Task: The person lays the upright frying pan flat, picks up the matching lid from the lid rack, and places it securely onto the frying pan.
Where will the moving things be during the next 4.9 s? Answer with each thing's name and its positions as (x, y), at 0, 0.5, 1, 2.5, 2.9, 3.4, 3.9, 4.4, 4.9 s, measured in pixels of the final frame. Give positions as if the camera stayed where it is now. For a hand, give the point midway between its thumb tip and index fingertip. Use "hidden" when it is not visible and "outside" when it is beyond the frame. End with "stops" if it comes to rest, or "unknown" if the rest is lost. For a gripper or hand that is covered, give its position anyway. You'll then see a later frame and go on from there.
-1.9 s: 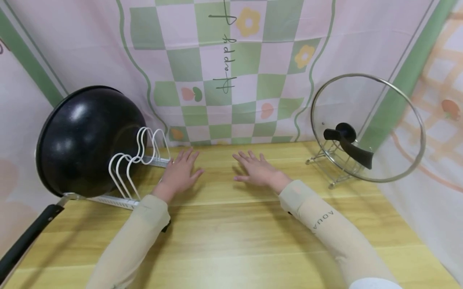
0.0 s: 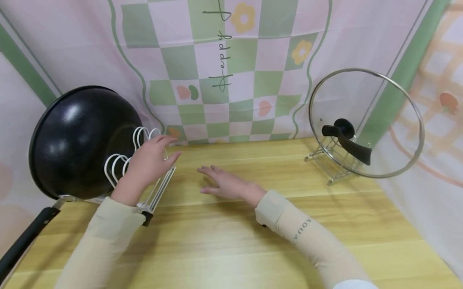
left hand: (188, 147) (171, 147) (163, 152) (155, 153) (154, 151) (152, 154) (147, 157) (141, 159) (139, 160)
right hand: (209, 179) (201, 183) (186, 189) (161, 199) (158, 199) (151, 204) stops

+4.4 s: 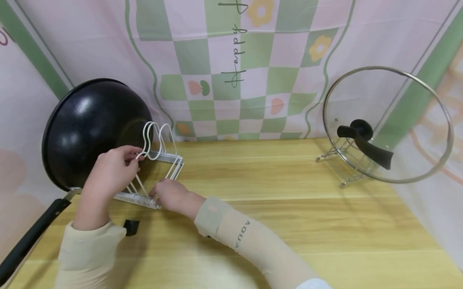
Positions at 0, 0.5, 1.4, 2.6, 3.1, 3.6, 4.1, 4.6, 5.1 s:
black frying pan: (95, 136) (95, 136) (99, 136) (110, 135) (112, 134) (112, 134) (119, 132) (123, 132) (126, 132)
white wire pan rack: (131, 169) (130, 169) (131, 168) (135, 166) (137, 165) (136, 166) (139, 165) stops
left hand: (151, 156) (150, 156) (153, 154) (167, 148) (170, 147) (169, 147) (176, 144) (180, 143) (183, 142)
right hand: (164, 200) (163, 201) (169, 198) (179, 190) (180, 190) (180, 190) (188, 187) (191, 186) (193, 184)

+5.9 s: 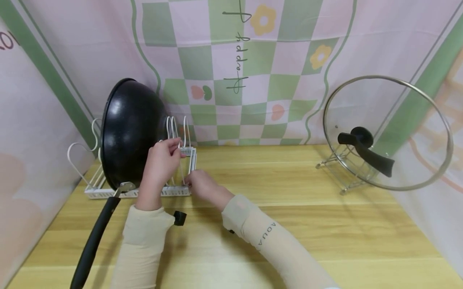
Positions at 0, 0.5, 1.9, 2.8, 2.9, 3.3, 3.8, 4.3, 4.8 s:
black frying pan: (134, 135) (136, 135) (143, 134) stops
left hand: (190, 143) (192, 142) (198, 138) (200, 136) (200, 136) (201, 136) (201, 135) (199, 134) (198, 133)
right hand: (197, 186) (199, 185) (205, 183) (209, 181) (209, 181) (212, 181) (212, 181) stops

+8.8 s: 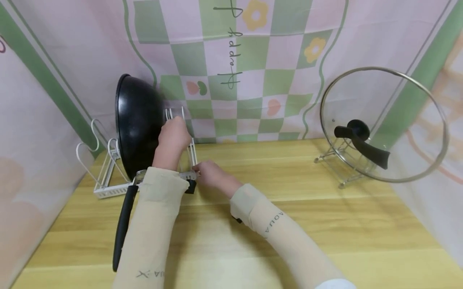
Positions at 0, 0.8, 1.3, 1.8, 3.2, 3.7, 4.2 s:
left hand: (195, 135) (196, 136) (194, 137) (197, 139) (197, 157) (188, 168) (176, 176)
right hand: (204, 173) (203, 175) (198, 178) (190, 185) (178, 200) (174, 203) (168, 208)

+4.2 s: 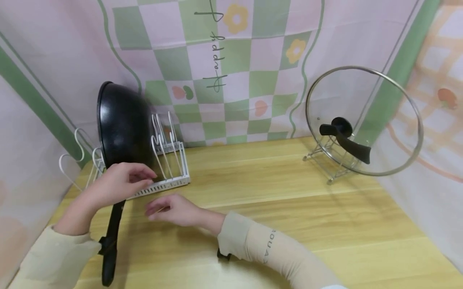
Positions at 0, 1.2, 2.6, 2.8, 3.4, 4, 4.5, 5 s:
left hand: (164, 181) (123, 194) (138, 205) (137, 205) (135, 210) stops
right hand: (157, 215) (143, 227) (123, 251) (121, 251) (112, 250) (108, 258) (107, 260) (114, 256)

